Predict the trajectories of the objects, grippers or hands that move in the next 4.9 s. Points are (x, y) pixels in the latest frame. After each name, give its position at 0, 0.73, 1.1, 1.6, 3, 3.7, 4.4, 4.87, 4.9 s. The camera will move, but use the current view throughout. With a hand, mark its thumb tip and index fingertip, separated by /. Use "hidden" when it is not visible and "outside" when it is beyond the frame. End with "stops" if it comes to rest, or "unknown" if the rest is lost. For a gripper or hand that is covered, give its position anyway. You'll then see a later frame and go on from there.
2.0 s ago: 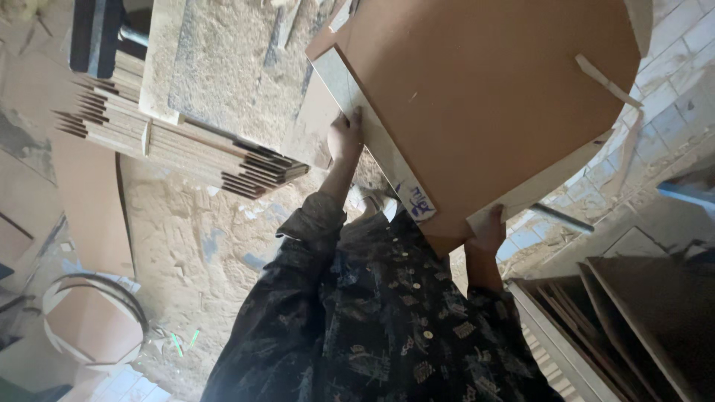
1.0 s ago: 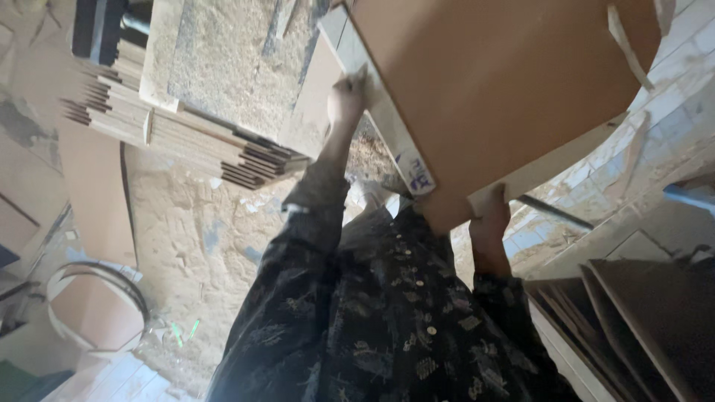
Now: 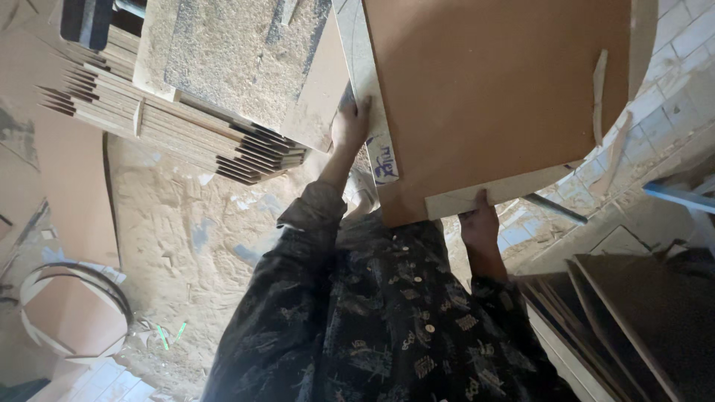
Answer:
round-cut brown board with pale edge strips: (494, 65) (526, 17) (500, 59) (498, 64) (498, 64) (524, 24) (499, 59) (505, 47) (508, 45)
left hand: (369, 88)/(362, 103) (391, 14)/(383, 33) (382, 104)/(376, 113) (376, 96)/(369, 107) (367, 89)/(359, 93) (387, 29)/(380, 48) (351, 81)/(346, 92) (355, 76)/(346, 82) (356, 70)/(347, 76)
right hand: (484, 193)/(474, 184) (501, 140)/(492, 136) (500, 185)/(495, 179) (493, 188)/(488, 178) (472, 188)/(463, 183) (478, 153)/(467, 148) (440, 179)/(423, 180) (437, 156)/(418, 163) (439, 152)/(420, 157)

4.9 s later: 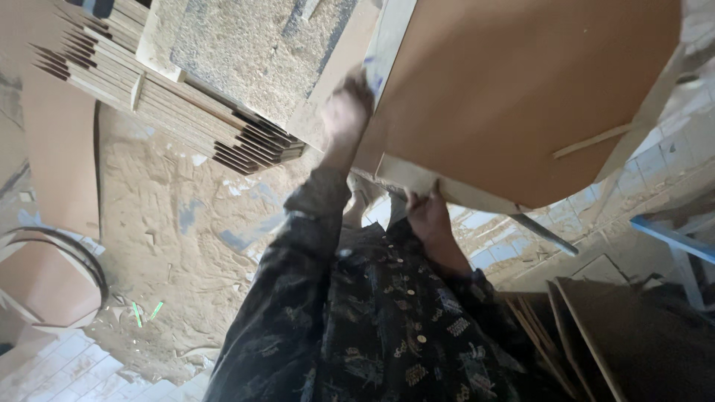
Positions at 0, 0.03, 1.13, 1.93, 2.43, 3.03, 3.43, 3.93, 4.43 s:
round-cut brown board with pale edge strips: (523, 73) (526, 71) (507, 83) (506, 79) (555, 17) (513, 64) (508, 78) (503, 83) (502, 82)
left hand: (369, 80)/(358, 84) (370, 74)/(360, 78) (362, 31)/(349, 41) (372, 132)/(367, 145) (404, 40)/(394, 64) (375, 109)/(373, 123) (373, 119)/(374, 132) (370, 118)/(370, 131) (370, 99)/(369, 114)
right hand: (440, 171)/(420, 175) (442, 167)/(422, 170) (448, 191)/(426, 184) (436, 184)/(418, 177) (458, 124)/(452, 116) (562, 183)/(544, 162) (585, 178)/(568, 161) (568, 188)/(547, 173) (559, 189)/(537, 186)

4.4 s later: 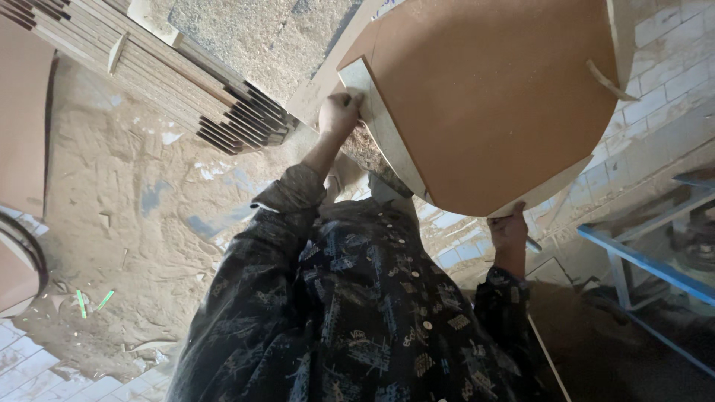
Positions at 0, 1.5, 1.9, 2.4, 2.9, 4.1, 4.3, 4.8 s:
round-cut brown board with pale edge strips: (487, 89) (516, 61) (544, 44) (487, 93) (488, 91) (496, 82) (496, 80) (507, 68)
left hand: (363, 91)/(360, 106) (407, 64)/(390, 81) (433, 14)/(417, 26) (377, 96)/(366, 107) (377, 91)/(366, 100) (386, 85)/(371, 98) (386, 80)/(369, 96) (398, 63)/(382, 78)
right hand: (527, 193)/(508, 189) (521, 179)/(501, 178) (536, 159)/(513, 160) (474, 206)/(472, 203) (492, 200)/(476, 201) (464, 193)/(449, 185) (460, 194)/(447, 186) (470, 178)/(458, 171)

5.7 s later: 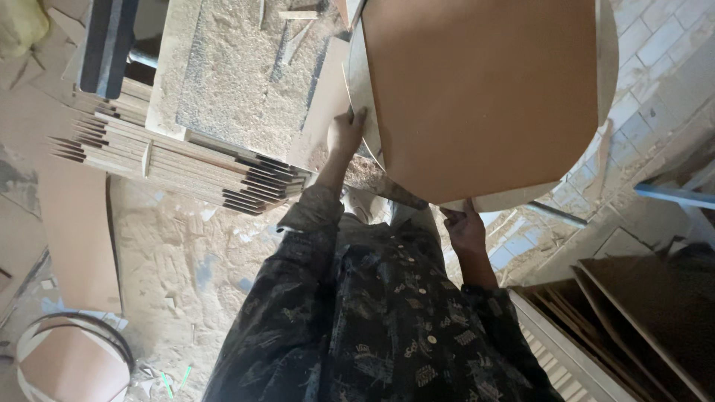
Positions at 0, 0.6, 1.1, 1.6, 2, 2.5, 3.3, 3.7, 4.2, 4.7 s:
round-cut brown board with pale edge strips: (480, 87) (481, 84) (478, 89) (495, 60) (481, 89) (482, 82) (476, 85) (477, 79) (497, 103) (466, 158)
left hand: (367, 106)/(361, 123) (364, 103)/(359, 119) (370, 124)/(365, 132) (376, 68)/(372, 88) (363, 96)/(360, 115) (369, 106)/(362, 121) (361, 91)/(354, 111) (363, 67)/(352, 90) (403, 142)/(399, 154) (350, 222)/(360, 217)
right hand: (469, 195)/(458, 191) (464, 196)/(449, 192) (444, 203)/(432, 195) (450, 166)/(431, 167) (431, 195)/(414, 190) (425, 177)/(398, 179) (399, 173)/(373, 180) (394, 157)/(365, 157) (460, 208)/(438, 205) (480, 249)/(476, 234)

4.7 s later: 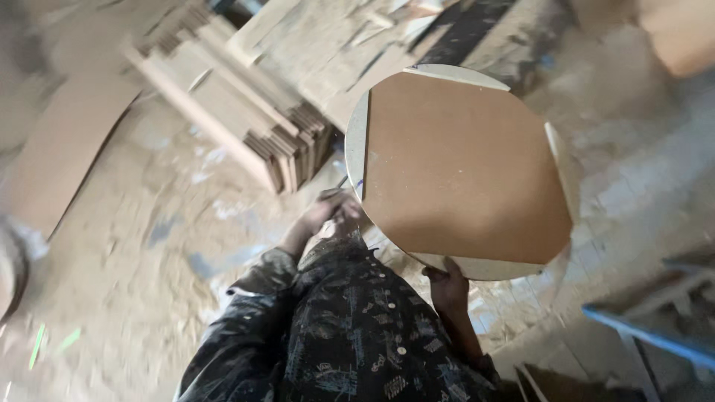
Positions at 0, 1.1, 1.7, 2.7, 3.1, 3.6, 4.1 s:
round-cut brown board with pale edge strips: (460, 173) (89, 304) outside outside stops
square brown board with pale edge strips: hidden (191, 119) (191, 119) (191, 119) (191, 119) (190, 110) (163, 171)
left hand: (349, 192)/(358, 195) outside outside outside outside/(3, 331) outside (62, 185)/(63, 190)
right hand: (450, 256)/(450, 244) (126, 285)/(125, 289) outside (87, 216)/(112, 210) (180, 151)/(206, 131) (203, 141)/(221, 118) (154, 197)/(163, 198)

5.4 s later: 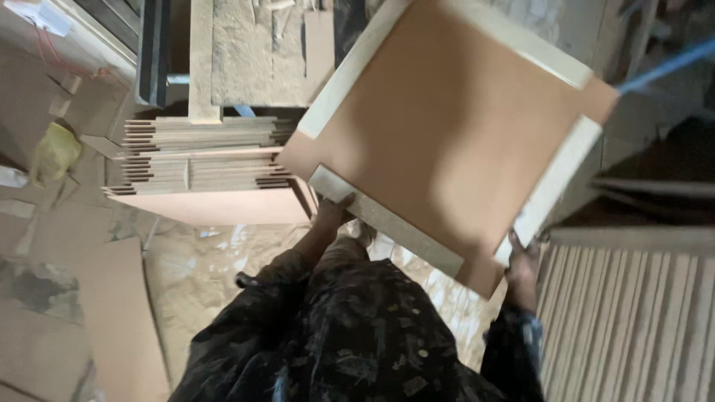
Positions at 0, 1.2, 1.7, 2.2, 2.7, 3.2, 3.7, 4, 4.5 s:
square brown board with pale edge strips: (449, 136) (414, 27) (413, 25) (406, 27) (408, 24) (409, 21) (411, 8) outside outside
left hand: (355, 189)/(357, 191) (361, 105)/(370, 117) (360, 100)/(367, 115) (356, 100)/(364, 114) (361, 94)/(368, 113) (360, 93)/(367, 110) (358, 83)/(365, 99) (350, 38)/(360, 58) (353, 28)/(360, 51)
right hand: (510, 226)/(516, 215) (494, 60)/(509, 40) (496, 65)/(510, 42) (497, 67)/(509, 55) (495, 70)/(504, 59) (497, 71)/(506, 60) (497, 58)/(505, 50) (489, 27)/(503, 16) (494, 32)/(505, 24)

